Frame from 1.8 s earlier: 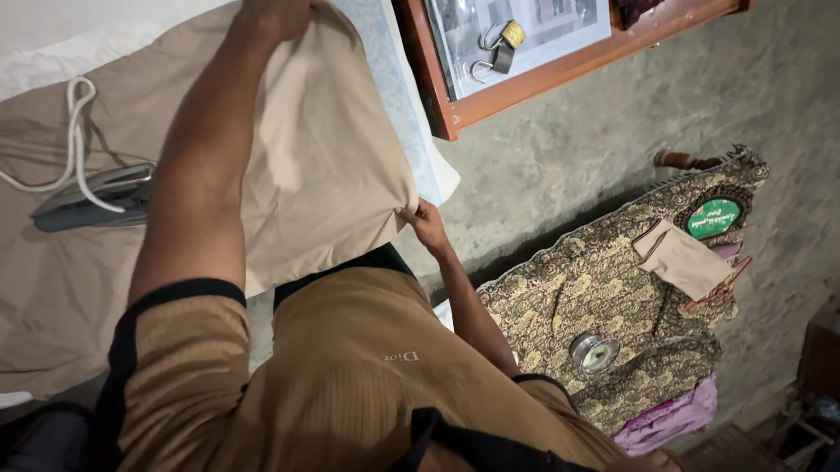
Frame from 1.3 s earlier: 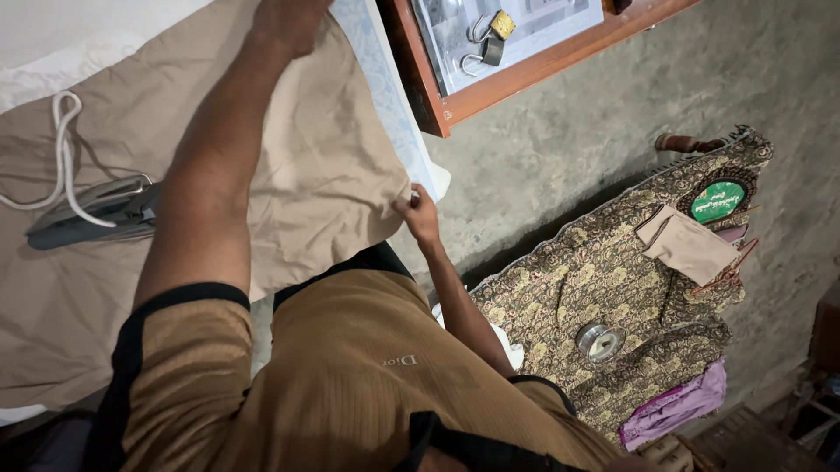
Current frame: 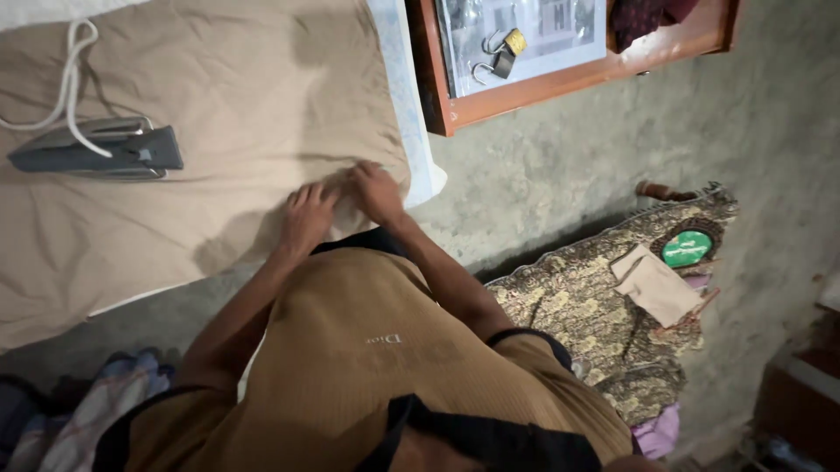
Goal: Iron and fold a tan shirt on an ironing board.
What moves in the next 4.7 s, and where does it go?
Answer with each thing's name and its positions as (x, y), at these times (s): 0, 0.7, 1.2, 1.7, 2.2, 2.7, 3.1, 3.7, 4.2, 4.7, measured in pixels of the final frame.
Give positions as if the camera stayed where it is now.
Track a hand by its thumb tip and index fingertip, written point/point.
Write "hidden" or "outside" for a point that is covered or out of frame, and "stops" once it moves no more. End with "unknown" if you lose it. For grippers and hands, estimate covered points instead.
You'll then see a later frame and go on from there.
tan shirt: (92, 177) (108, 155) (109, 156) (144, 151) (103, 156) (107, 152) (126, 147) (134, 151) (100, 166) (64, 166)
grey iron with white cord: (102, 148) (102, 148) (102, 148) (102, 148) (102, 148) (140, 85) (143, 27) outside outside outside
left hand: (330, 205)/(338, 189) (253, 244)/(261, 246) (127, 250)/(130, 242) (136, 261)/(137, 264) (25, 259)/(20, 260) outside outside outside outside outside
right hand: (361, 185)/(358, 171) (332, 211)/(337, 207) (271, 228)/(272, 235) (304, 210)/(305, 221) (171, 177)/(190, 165) (125, 98)/(124, 73) (101, 33)/(96, 6) (30, 10)/outside outside outside

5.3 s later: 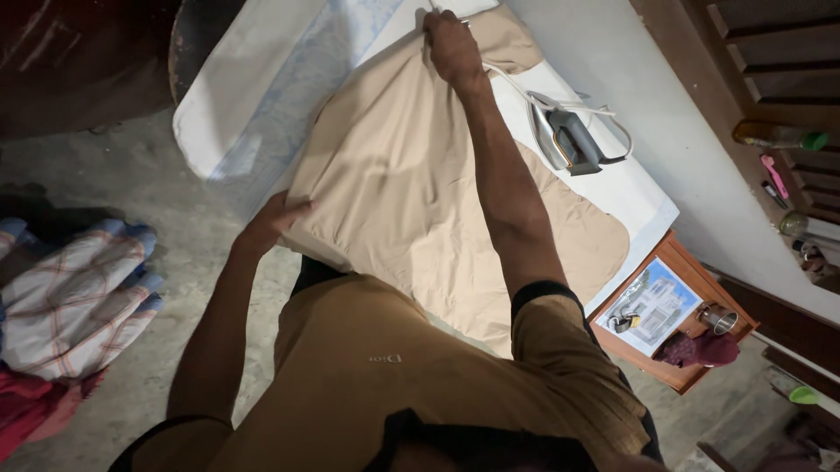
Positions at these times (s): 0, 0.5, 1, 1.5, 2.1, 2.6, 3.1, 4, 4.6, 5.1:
tan shirt: (440, 190) (428, 158) (433, 173) (436, 169) (417, 143) (406, 144) (407, 146) (401, 146) (411, 146) (411, 146)
grey iron with white cord: (567, 139) (567, 139) (567, 139) (567, 139) (567, 139) (567, 139) (567, 139) (565, 150) (474, 226) (489, 237)
left hand: (316, 204)/(317, 195) (300, 135)/(299, 131) (294, 179)/(288, 175) (333, 198)/(327, 187) (354, 213)/(347, 216) (357, 222)/(348, 222) (434, 164)/(443, 152) (490, 107)/(505, 88) (518, 141)/(529, 125) (539, 168)/(559, 156)
right hand: (429, 35)/(427, 28) outside (435, 167)/(445, 155) (488, 310)/(495, 312) (509, 324)/(519, 333) (516, 312)/(533, 312) (532, 237)/(540, 227) (603, 183)/(627, 175) (497, 252)/(510, 238) (504, 263)/(520, 253)

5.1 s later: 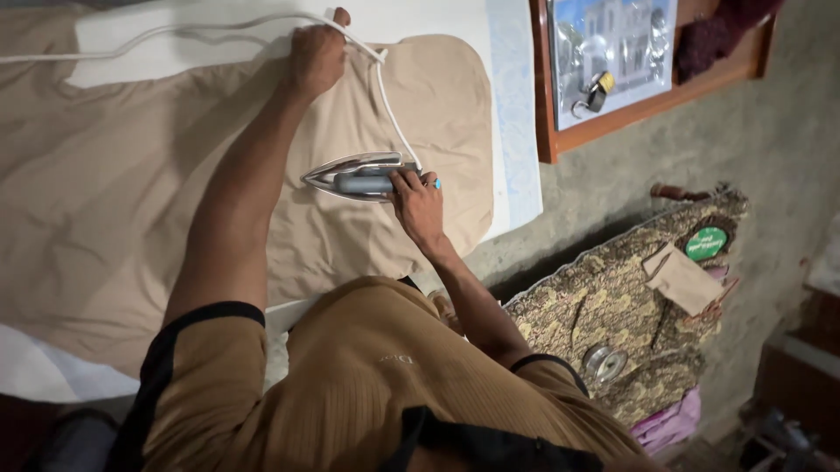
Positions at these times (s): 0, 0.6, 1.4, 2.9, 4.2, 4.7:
tan shirt: (230, 184) (253, 163) (255, 202) (307, 248) (330, 232) (364, 284)
grey iron with white cord: (364, 178) (399, 220) stops
left hand: (343, 57)/(341, 22) (344, 96)/(337, 69) (373, 256)/(355, 274) (456, 255)/(449, 249) (467, 217)/(473, 224) (398, 234)/(386, 220)
right hand: (390, 194)/(391, 172) (484, 127)/(490, 119) (424, 50)/(439, 29) (449, 48)/(458, 45) (475, 69)/(488, 62) (422, 148)/(430, 140)

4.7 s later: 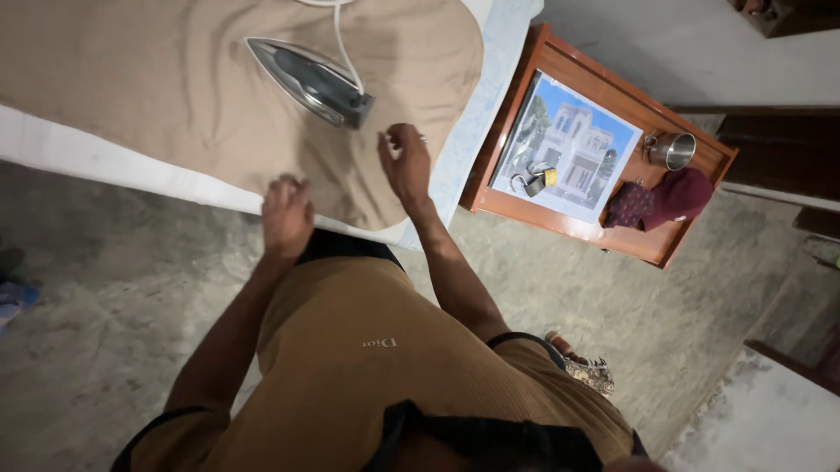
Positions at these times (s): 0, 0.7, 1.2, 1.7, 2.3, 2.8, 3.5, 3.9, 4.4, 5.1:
tan shirt: (210, 66) (210, 66) (210, 66) (210, 66) (210, 66) (210, 66) (210, 66) outside (184, 7) outside
grey iron with white cord: (312, 83) (407, 149) (362, 166) (415, 174) (338, 175) (329, 170) (267, 110) (284, 111) stops
left hand: (310, 205)/(308, 184) (299, 198)/(291, 159) (263, 157)/(253, 122) (240, 150)/(216, 113) (261, 152)/(257, 117) (205, 136)/(193, 94) (190, 88)/(190, 61) (105, 42)/(46, 15) (93, 24)/(114, 38) (116, 22)/(140, 25)
right hand: (383, 132)/(394, 130) (394, 150)/(419, 136) (351, 169)/(373, 158) (402, 171)/(421, 170) (329, 183)/(350, 171) (338, 181)/(343, 168) (251, 117)/(273, 97) (261, 116)/(285, 101) (270, 107)/(300, 104) (266, 110)/(295, 102)

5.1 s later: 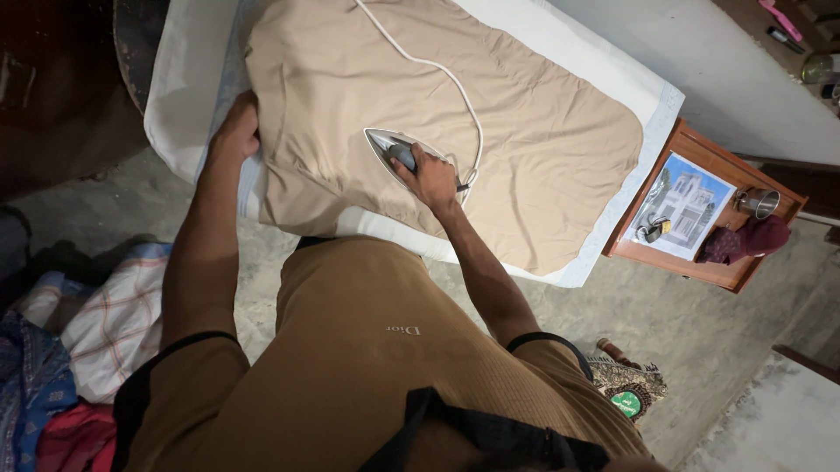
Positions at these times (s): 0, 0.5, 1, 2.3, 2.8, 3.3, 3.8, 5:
tan shirt: (420, 121) (422, 126) (421, 121) (390, 121) (400, 125) (388, 123) (390, 123) (417, 130)
grey iron with white cord: (407, 160) (401, 161) (393, 160) (339, 147) (384, 193) (309, 166) (297, 160) (401, 189)
left hand: (271, 86)/(284, 84) (264, 73)/(273, 64) (292, 109)/(293, 115) (247, 160)/(239, 162) (258, 159)/(250, 160) (234, 154)/(232, 159) (249, 173)/(243, 171) (322, 174)/(328, 148)
right hand: (392, 161)/(413, 150) (388, 164)/(406, 146) (381, 163)/(400, 149) (334, 160)/(353, 139) (369, 206)/(380, 183) (294, 178)/(303, 149) (284, 172)/(290, 146) (415, 199)/(411, 178)

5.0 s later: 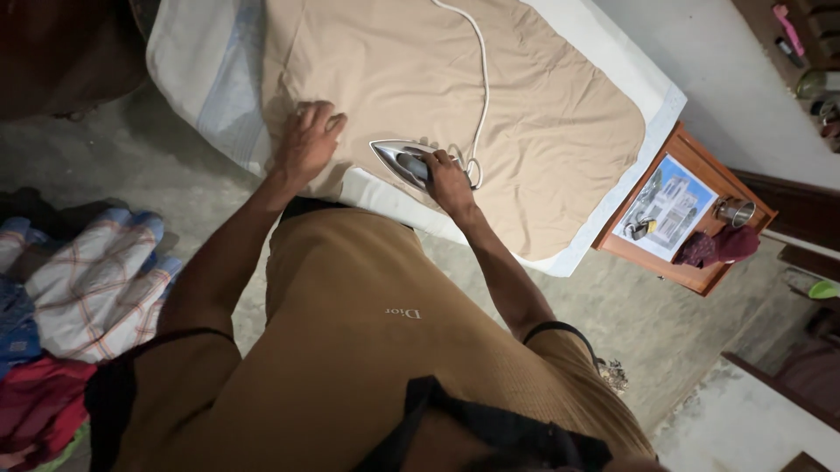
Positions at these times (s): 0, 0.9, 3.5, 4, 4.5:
tan shirt: (433, 105) (433, 105) hidden (435, 128) (436, 133)
grey iron with white cord: (412, 165) (456, 148) (442, 44) (444, 47) (451, 44)
left hand: (333, 142)/(342, 114) (403, 132)/(410, 89) unknown
right hand: (424, 177)/(423, 155) (451, 139)/(469, 142) (434, 42)/(457, 30) (443, 61)/(461, 47) (444, 48)/(467, 44)

